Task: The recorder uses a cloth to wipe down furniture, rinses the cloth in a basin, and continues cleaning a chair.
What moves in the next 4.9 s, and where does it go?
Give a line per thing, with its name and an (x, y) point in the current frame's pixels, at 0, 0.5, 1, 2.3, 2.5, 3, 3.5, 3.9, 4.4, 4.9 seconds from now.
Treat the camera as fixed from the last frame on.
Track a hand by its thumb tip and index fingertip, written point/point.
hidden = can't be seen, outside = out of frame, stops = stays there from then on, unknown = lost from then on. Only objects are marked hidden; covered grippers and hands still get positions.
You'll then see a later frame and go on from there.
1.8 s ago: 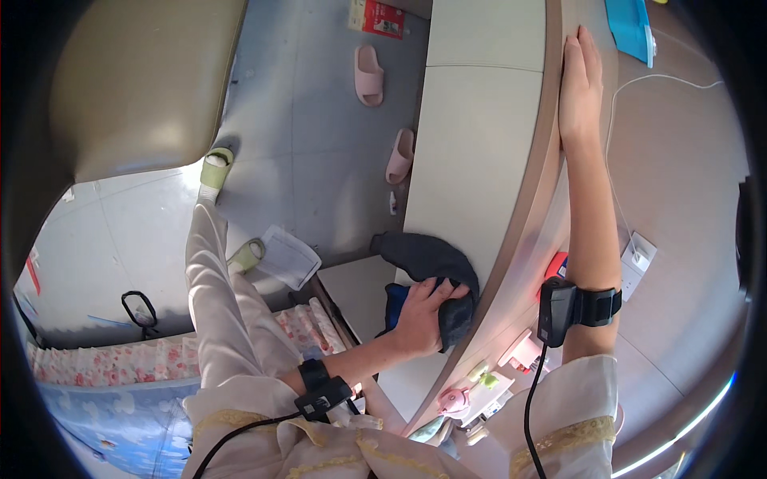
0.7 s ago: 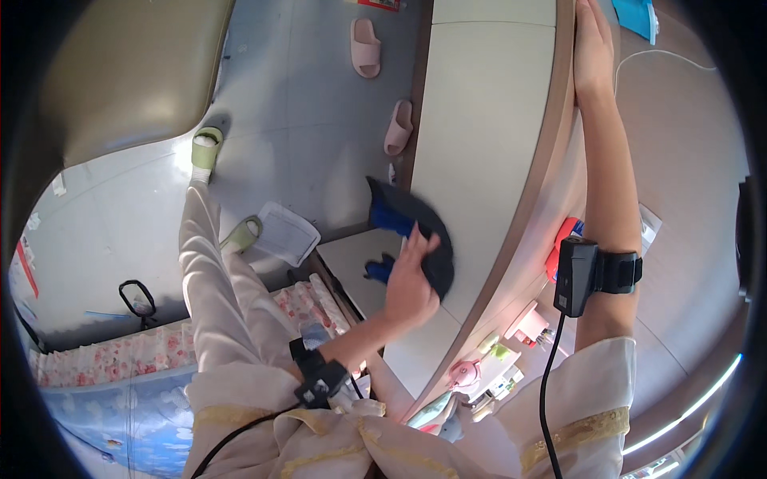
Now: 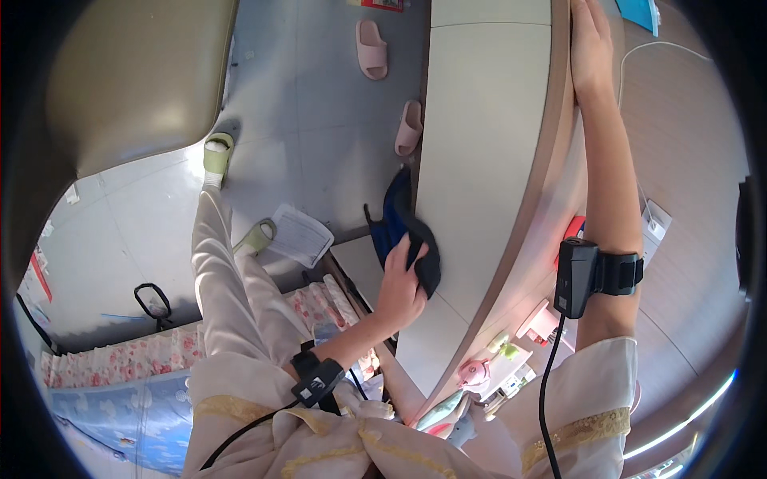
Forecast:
dark gray and blue cloth: (404, 234) (411, 258) (409, 242) (393, 265) (393, 281) (407, 324) (396, 354) (401, 322) (418, 295) (410, 341)
left hand: (417, 280)/(425, 245) (424, 288)/(430, 254) (414, 273)/(419, 238) (399, 279)/(400, 269) (403, 303)/(411, 274) (406, 341)/(420, 329) (387, 360)/(407, 345) (397, 345)/(418, 329) (411, 311)/(432, 292) (402, 359)/(424, 358)
right hand: outside outside outside outside (563, 131)/(569, 94) (506, 432)/(533, 401) (401, 372)/(408, 360) (389, 371)/(387, 353) (391, 384)/(392, 364) (398, 386)/(396, 368)

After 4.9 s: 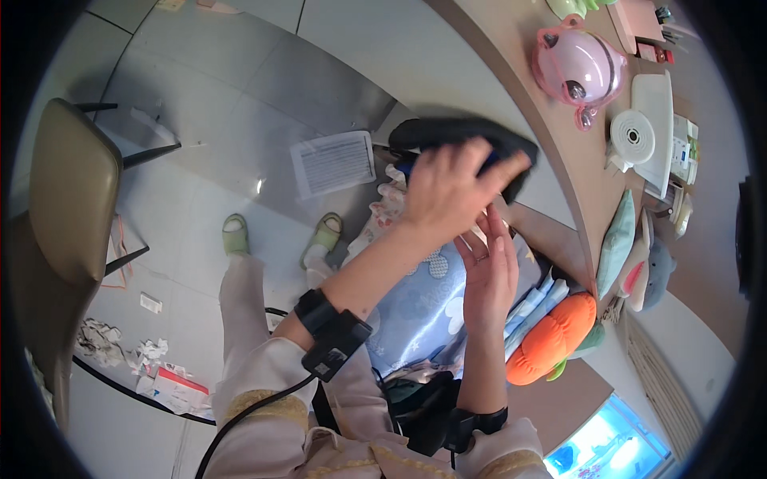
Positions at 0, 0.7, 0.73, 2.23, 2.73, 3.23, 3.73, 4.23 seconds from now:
dark gray and blue cloth: (465, 144) (467, 150) (453, 139) (440, 155) (444, 117) (385, 106) (438, 79) (401, 124)
left hand: (482, 184)/(512, 157) (490, 192)/(521, 167) (472, 174)/(494, 139) (452, 190)/(457, 144) (468, 161)/(449, 97) (413, 141)/(391, 94) (495, 110)/(466, 46) (405, 129)/(360, 95)
right hand: (502, 238)/(491, 208) (498, 237)/(489, 211) (496, 237)/(488, 208) (512, 264)/(511, 235) (504, 257)/(503, 227) (487, 252)/(486, 223) (487, 254)/(493, 224) (467, 267)/(477, 236)

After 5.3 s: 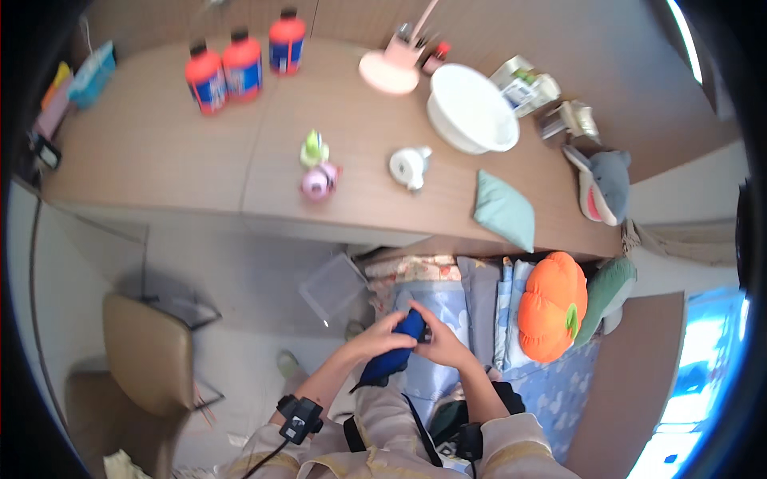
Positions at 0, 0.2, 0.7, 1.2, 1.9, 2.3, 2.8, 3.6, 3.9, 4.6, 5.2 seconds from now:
dark gray and blue cloth: (393, 351) (402, 346) (528, 121) (461, 122) (433, 110) (434, 115) (435, 120) (434, 105) (439, 124) (425, 112) (445, 128)
left hand: (414, 342)/(417, 324) (420, 356)/(421, 320) (519, 115)/(506, 99) (454, 114)/(442, 91) (408, 98)/(423, 107) (433, 96)/(444, 108) (424, 106)/(419, 101) (415, 106)/(427, 116) (429, 114)/(428, 114) (404, 109)/(416, 117) (437, 118)/(427, 106)
right hand: (416, 343)/(416, 298) (434, 347)/(428, 308) (561, 128)/(558, 104) (471, 127)/(472, 109) (433, 94)/(425, 101) (459, 88)/(453, 97) (434, 115)/(445, 111) (450, 89)/(446, 101) (450, 116)/(452, 119) (447, 91)/(438, 101) (449, 128)/(452, 121)

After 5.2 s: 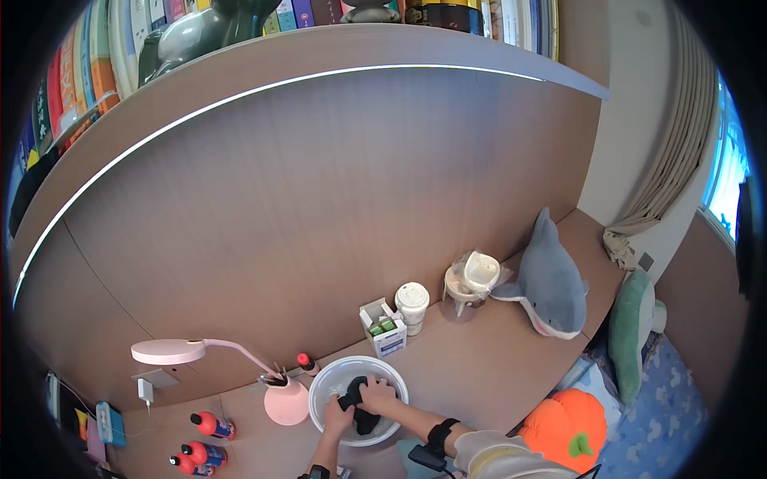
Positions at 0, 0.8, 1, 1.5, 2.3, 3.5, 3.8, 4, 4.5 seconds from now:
dark gray and blue cloth: (361, 404) (349, 393) (350, 382) (349, 408) (362, 411) (351, 420) (353, 412) (362, 409) (361, 412)
left hand: (348, 404)/(336, 396) (363, 415)/(345, 385) (367, 397)/(360, 388) (346, 395)/(352, 395) (370, 422)/(361, 415) (372, 414)/(367, 414) (370, 415)/(360, 404) (368, 414)/(351, 392) (356, 412)/(356, 391)
right hand: (363, 402)/(364, 390) (357, 391)/(338, 376) (352, 381)/(343, 367) (370, 415)/(354, 397) (371, 415)/(369, 405) (360, 410)/(355, 398) (366, 408)/(361, 400) (368, 414)/(366, 406) (363, 418)/(365, 414)

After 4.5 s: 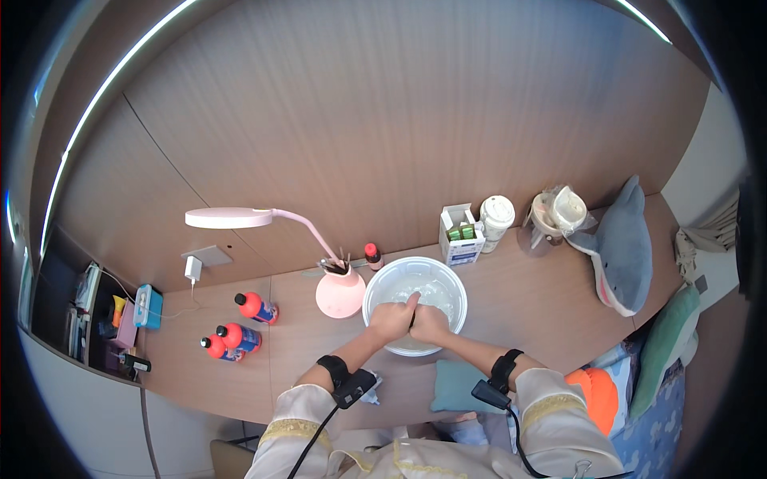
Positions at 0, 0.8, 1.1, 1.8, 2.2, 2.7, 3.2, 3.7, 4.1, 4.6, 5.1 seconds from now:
dark gray and blue cloth: (412, 319) (416, 308) (415, 310) (369, 304) (379, 300) (337, 373) outside outside hidden hidden hidden
white plastic basin: (415, 304) (415, 304) (415, 304) (415, 304) (423, 304) (387, 360) outside outside outside hidden hidden
left hand: (408, 317)/(414, 294) (411, 303)/(419, 290) (410, 304)/(418, 291) (371, 310)/(359, 303) (377, 314)/(370, 304) (350, 390)/(333, 374) outside outside unknown
right hand: (412, 325)/(415, 322) (409, 319)/(410, 319) (408, 320)/(408, 320) (460, 300)/(465, 278) (469, 310)/(467, 295) (452, 344)/(441, 319) (342, 446)/(323, 432) outside outside unknown

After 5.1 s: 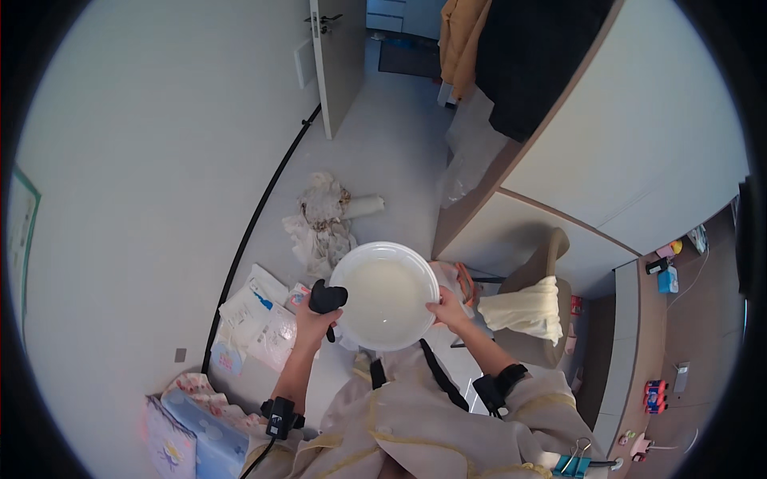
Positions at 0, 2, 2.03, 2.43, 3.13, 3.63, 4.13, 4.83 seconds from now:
dark gray and blue cloth: (326, 297) (371, 244) (372, 244) (386, 254) (424, 397) (467, 453) (513, 474) (548, 462)
white plastic basin: (383, 296) (390, 239) (390, 239) (390, 239) (390, 239) (390, 239) hidden hidden
pale yellow garment: (525, 310) (525, 310) (525, 310) (525, 310) (525, 310) (525, 310) (535, 306) (565, 389)
left hand: (341, 312)/(328, 295) (373, 248)/(368, 242) (373, 249)/(368, 243) (380, 260)/(387, 257) (429, 375)/(435, 376) (478, 436)/(480, 434) (553, 334)/(565, 312) (581, 397)/(583, 395)
right hand: (427, 305)/(425, 292) (395, 261)/(400, 265) (392, 258)/(397, 263) (390, 252)/(393, 260) (426, 403)/(420, 404) (475, 466)/(482, 453) outside/(523, 474) (556, 465)/(556, 458)

